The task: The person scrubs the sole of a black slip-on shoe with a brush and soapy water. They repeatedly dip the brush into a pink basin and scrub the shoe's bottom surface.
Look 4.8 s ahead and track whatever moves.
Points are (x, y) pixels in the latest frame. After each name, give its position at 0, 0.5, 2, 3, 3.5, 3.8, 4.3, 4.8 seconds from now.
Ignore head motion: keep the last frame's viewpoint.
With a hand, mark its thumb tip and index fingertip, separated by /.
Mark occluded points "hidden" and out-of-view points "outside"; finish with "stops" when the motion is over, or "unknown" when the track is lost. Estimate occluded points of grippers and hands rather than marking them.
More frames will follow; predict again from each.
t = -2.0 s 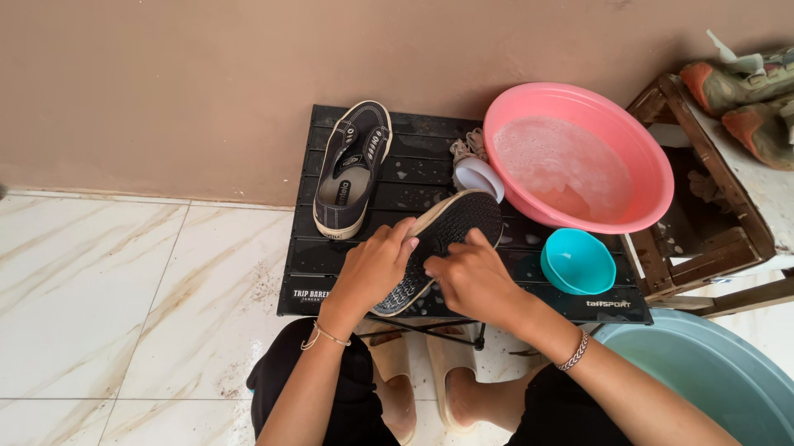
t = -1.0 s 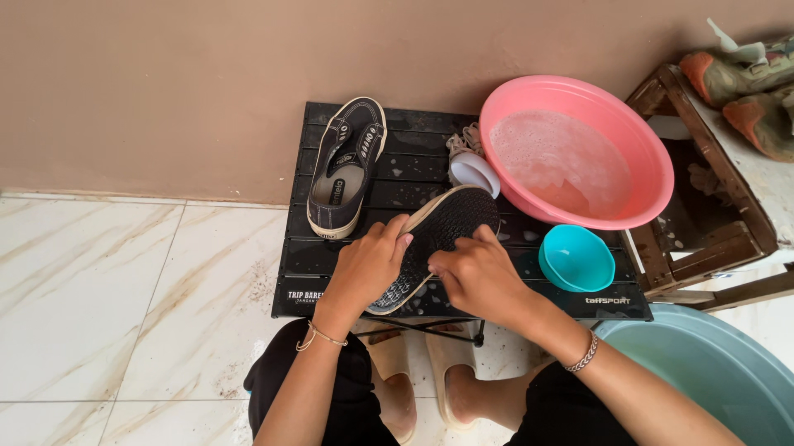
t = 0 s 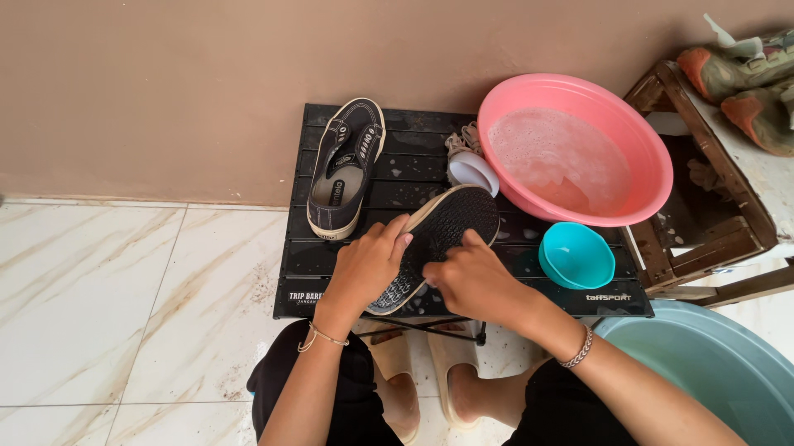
right hand: (437, 279)/(441, 291) (435, 248)/(445, 260) (438, 256)/(446, 265) (448, 251)/(449, 260) (449, 258)/(454, 268) (447, 265)/(449, 277) (444, 261)/(454, 271) (450, 268)/(453, 276)

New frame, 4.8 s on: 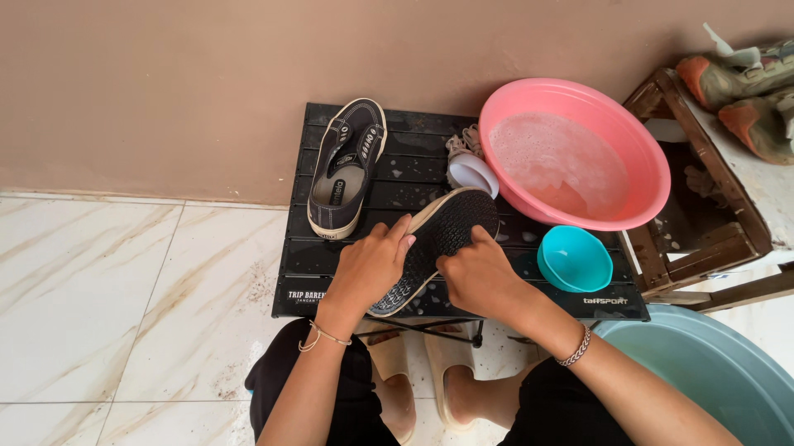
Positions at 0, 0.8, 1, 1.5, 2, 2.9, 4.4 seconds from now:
thin metal pick: hidden hidden hidden (423, 287) hidden hidden (495, 264)
left hand: (409, 239)/(410, 216) (408, 237)/(407, 216) (407, 237)/(406, 217) (412, 237)/(405, 224) (414, 240)/(405, 235) (415, 238)/(402, 233) (415, 234)/(399, 226)
right hand: (450, 269)/(453, 278) (447, 263)/(447, 271) (466, 236)/(473, 240) (441, 275)/(438, 269) (398, 289)/(404, 297) (398, 289)/(407, 302) (508, 255)/(516, 256)

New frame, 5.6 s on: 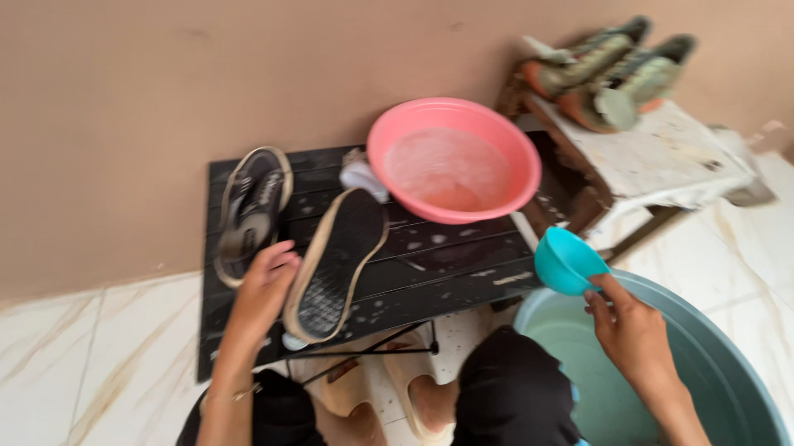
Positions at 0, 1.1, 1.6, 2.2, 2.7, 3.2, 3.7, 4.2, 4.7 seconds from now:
black canvas shoe with cream sole edge: (335, 265) (335, 265) (335, 265) (391, 247) (406, 254) (389, 245) (419, 246) (423, 246) (431, 242)
small teal plastic bowl: (569, 263) (426, 320) (477, 263) (529, 257) (566, 274) stops
white scrub brush: (363, 180) (363, 180) (363, 180) (363, 180) (448, 175) (436, 183) (533, 179) (447, 223) (434, 265)
left hand: (295, 263)/(293, 245) (25, 383)/(33, 348) (236, 271)/(231, 252) (371, 266)/(350, 247) (366, 255)/(366, 257) (358, 252)/(364, 259) (385, 253)/(390, 251) (399, 248)/(394, 240) (404, 252)/(396, 244)
right hand: (586, 299)/(588, 287) (424, 348)/(440, 335) (470, 294)/(491, 289) (518, 281)/(540, 280) (451, 188)/(451, 169) (441, 192)/(444, 182) (527, 174)/(540, 172) (431, 241)/(450, 219) (423, 280)/(436, 269)

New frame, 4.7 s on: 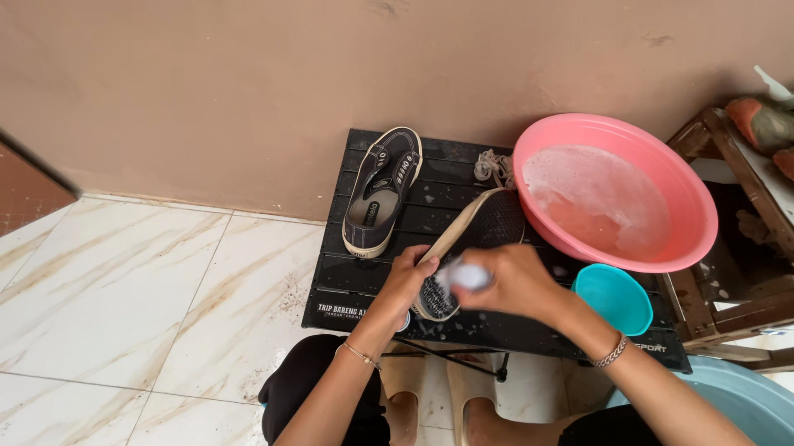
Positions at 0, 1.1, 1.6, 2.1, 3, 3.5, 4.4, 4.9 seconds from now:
white scrub brush: (466, 276) (445, 301) (464, 286) (452, 317) (458, 284) (449, 283) (453, 275) (468, 268)
right hand: (453, 290)/(468, 280) (436, 322)/(446, 314) (456, 299)/(471, 290) (445, 333)/(461, 322) (448, 300)/(457, 295) (434, 302)/(447, 289) (442, 291)/(454, 284) (450, 288)/(461, 273)

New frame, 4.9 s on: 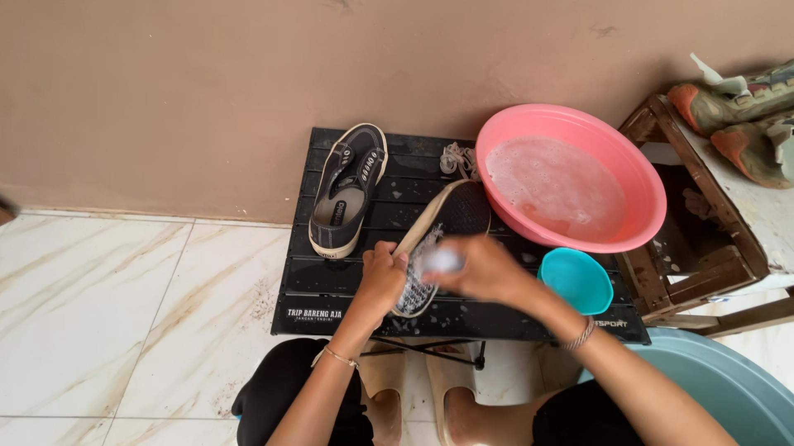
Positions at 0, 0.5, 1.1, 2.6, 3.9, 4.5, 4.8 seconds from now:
black canvas shoe with cream sole edge: (438, 245) (438, 245) (438, 245) (439, 246) (428, 258) stops
white scrub brush: (440, 260) (452, 248) (431, 278) (475, 247) (441, 245) (437, 271) (476, 295)
left hand: (397, 253)/(396, 247) (398, 252)/(396, 246) (399, 253)/(397, 246) (415, 252)/(401, 241) (401, 257)/(395, 243) (401, 258)/(392, 244) (408, 260)/(403, 223)
right hand: (420, 282)/(430, 265) (437, 266)/(454, 254) (431, 295)/(439, 285) (460, 255)/(480, 239) (434, 256)/(447, 237) (423, 278)/(431, 264) (458, 294)/(469, 281)

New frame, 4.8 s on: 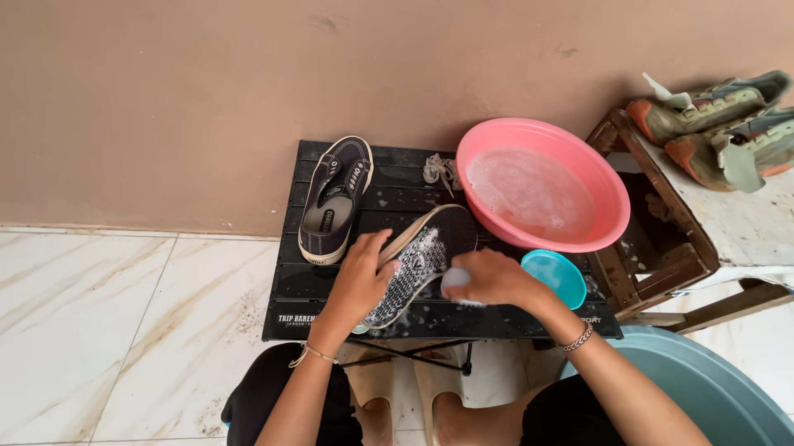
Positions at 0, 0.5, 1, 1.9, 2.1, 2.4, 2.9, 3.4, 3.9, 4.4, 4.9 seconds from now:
small teal plastic bowl: (553, 279) (553, 279) (551, 277) (479, 258) (469, 249) (457, 246) (521, 267) (540, 277) stops
white scrub brush: (460, 285) (466, 292) (456, 304) (456, 304) (456, 304) (456, 304) (456, 304) (456, 304) (467, 278) (440, 256) (450, 247)
left hand: (395, 263)/(390, 229) (422, 279)/(412, 231) (422, 289)/(406, 287) (415, 275)/(417, 251) (418, 274)/(416, 244) (420, 273)/(413, 229) (408, 256)/(390, 239) (408, 258)/(384, 253) (424, 287)/(401, 235) (407, 309)/(402, 239) (407, 304)/(403, 239)
right hand: (444, 295)/(454, 283) (451, 294)/(465, 278) (518, 297)/(532, 285) (472, 297)/(466, 286) (468, 283)/(458, 276) (461, 286)/(449, 279) (513, 288)/(517, 288) (510, 288)/(524, 285) (463, 287)/(464, 268) (425, 284)/(432, 268) (434, 270)/(443, 255)

